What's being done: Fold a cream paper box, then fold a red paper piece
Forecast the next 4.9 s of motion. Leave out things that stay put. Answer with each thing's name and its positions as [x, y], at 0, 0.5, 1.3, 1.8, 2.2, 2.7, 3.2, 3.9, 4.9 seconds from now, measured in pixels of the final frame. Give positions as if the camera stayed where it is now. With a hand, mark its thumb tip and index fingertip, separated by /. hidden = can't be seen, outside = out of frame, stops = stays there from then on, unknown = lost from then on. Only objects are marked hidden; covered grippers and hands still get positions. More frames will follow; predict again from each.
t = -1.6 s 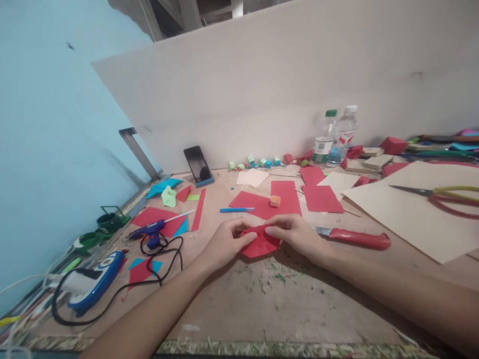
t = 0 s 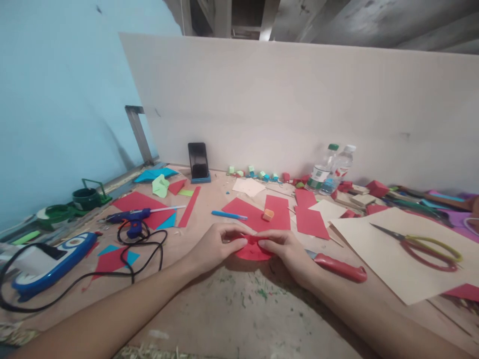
left hand: [248, 241]/[254, 238] [246, 240]/[251, 242] [246, 236]/[250, 233] [246, 238]/[249, 242] [246, 235]/[246, 245] [245, 237]/[243, 246] [246, 239]/[244, 247] [245, 237]/[240, 246] [240, 231]/[240, 230]
right hand: [255, 241]/[251, 240] [248, 249]/[247, 239] [250, 246]/[247, 234] [253, 240]/[250, 243] [253, 238]/[254, 250] [252, 241]/[254, 249] [250, 245]/[253, 255] [252, 241]/[257, 256] [254, 231]/[259, 246]

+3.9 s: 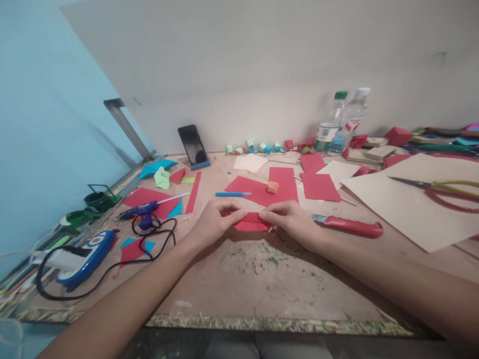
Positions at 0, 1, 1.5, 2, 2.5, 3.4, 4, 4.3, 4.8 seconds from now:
left hand: [249, 212]/[246, 221] [244, 207]/[244, 206] [247, 215]/[253, 208] [250, 211]/[251, 206] [247, 219]/[248, 215] [253, 218]/[246, 218] [250, 214]/[245, 214] stops
right hand: [256, 215]/[264, 228] [257, 205]/[265, 219] [258, 204]/[260, 220] [263, 208]/[261, 213] [262, 212]/[261, 218] [259, 212]/[261, 218] [264, 208]/[266, 219] stops

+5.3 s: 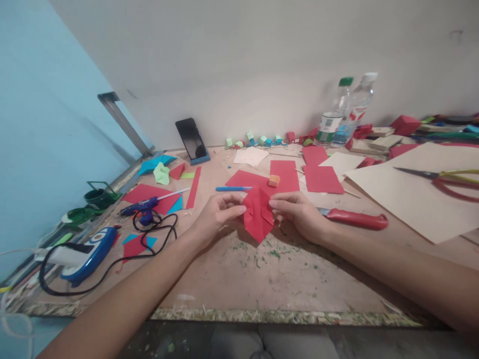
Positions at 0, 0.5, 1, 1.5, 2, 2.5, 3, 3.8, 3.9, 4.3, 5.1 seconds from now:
left hand: [251, 208]/[246, 207] [249, 210]/[247, 212] [250, 212]/[249, 215] [246, 204]/[241, 209] [243, 199]/[239, 200] [243, 198]/[239, 201] [243, 198]/[239, 201] [251, 209]/[246, 212] [250, 209]/[245, 213] [255, 218]/[250, 201] [260, 204]/[254, 207]
right hand: [265, 205]/[267, 213] [257, 215]/[259, 221] [257, 211]/[258, 219] [258, 211]/[260, 217] [260, 221]/[266, 227] [260, 223]/[269, 233] [260, 221]/[268, 231] [259, 220]/[267, 228] [258, 220]/[267, 228] [257, 207]/[258, 215] [269, 206]/[275, 215]

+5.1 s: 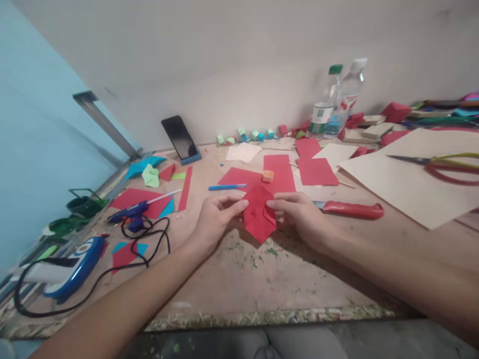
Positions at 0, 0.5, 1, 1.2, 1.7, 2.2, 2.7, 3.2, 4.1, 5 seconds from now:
folded red paper: [259, 212] [256, 211] [259, 211] [261, 212] [258, 219] [259, 227] [270, 220] [270, 222] [267, 218] [265, 221]
left hand: [253, 201]/[248, 205] [250, 200]/[244, 202] [252, 202]/[245, 205] [256, 208]/[248, 211] [254, 210]/[249, 212] [255, 212]/[250, 201] stops
right hand: [263, 202]/[270, 212] [262, 202]/[275, 210] [260, 202]/[263, 210] [258, 203]/[261, 213] [257, 211]/[255, 219] [255, 213]/[251, 216] [256, 204]/[262, 214] [255, 207]/[261, 214] [258, 206]/[263, 207] [261, 209]/[257, 214]

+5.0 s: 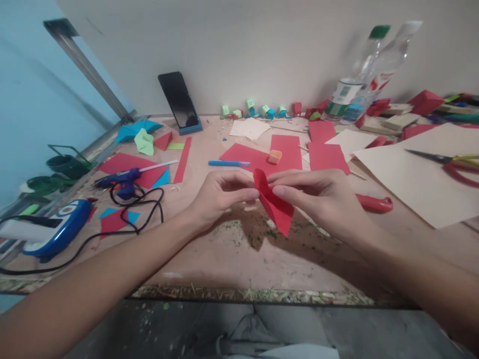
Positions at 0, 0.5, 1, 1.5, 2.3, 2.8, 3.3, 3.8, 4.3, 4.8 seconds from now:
folded red paper: [274, 202] [278, 207] [275, 204] [267, 209] [263, 191] [265, 203] [266, 202] [265, 205] [267, 207] [265, 210]
left hand: [266, 195]/[259, 191] [268, 201]/[260, 200] [267, 196]/[258, 194] [265, 192]/[258, 196] [259, 189]/[250, 185] [262, 193]/[260, 188] [258, 191]/[266, 191] stops
right hand: [272, 188]/[266, 193] [268, 193]/[269, 197] [271, 189]/[269, 194] [268, 193]/[270, 198] [270, 183]/[276, 183] [265, 190]/[265, 196] [270, 190]/[266, 192] [266, 193]/[267, 182] [270, 193]/[261, 194] [272, 195]/[259, 196]

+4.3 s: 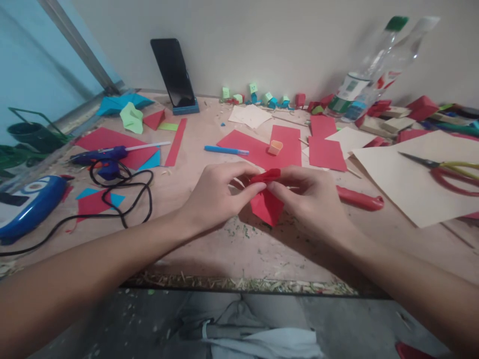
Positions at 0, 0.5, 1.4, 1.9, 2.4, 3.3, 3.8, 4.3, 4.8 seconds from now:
left hand: [266, 184]/[269, 181] [264, 183]/[268, 183] [261, 179]/[265, 183] [261, 181]/[263, 187] [264, 186]/[265, 191] [264, 188]/[262, 190] [264, 189]/[264, 189] [266, 189]/[264, 184] [265, 184]/[261, 182]
right hand: [271, 183]/[261, 184] [272, 186]/[259, 186] [273, 182]/[264, 189] [271, 180]/[267, 186] [271, 181]/[269, 189] [265, 192]/[252, 190] [267, 186]/[259, 193] [267, 182]/[264, 187] [267, 184]/[261, 183]

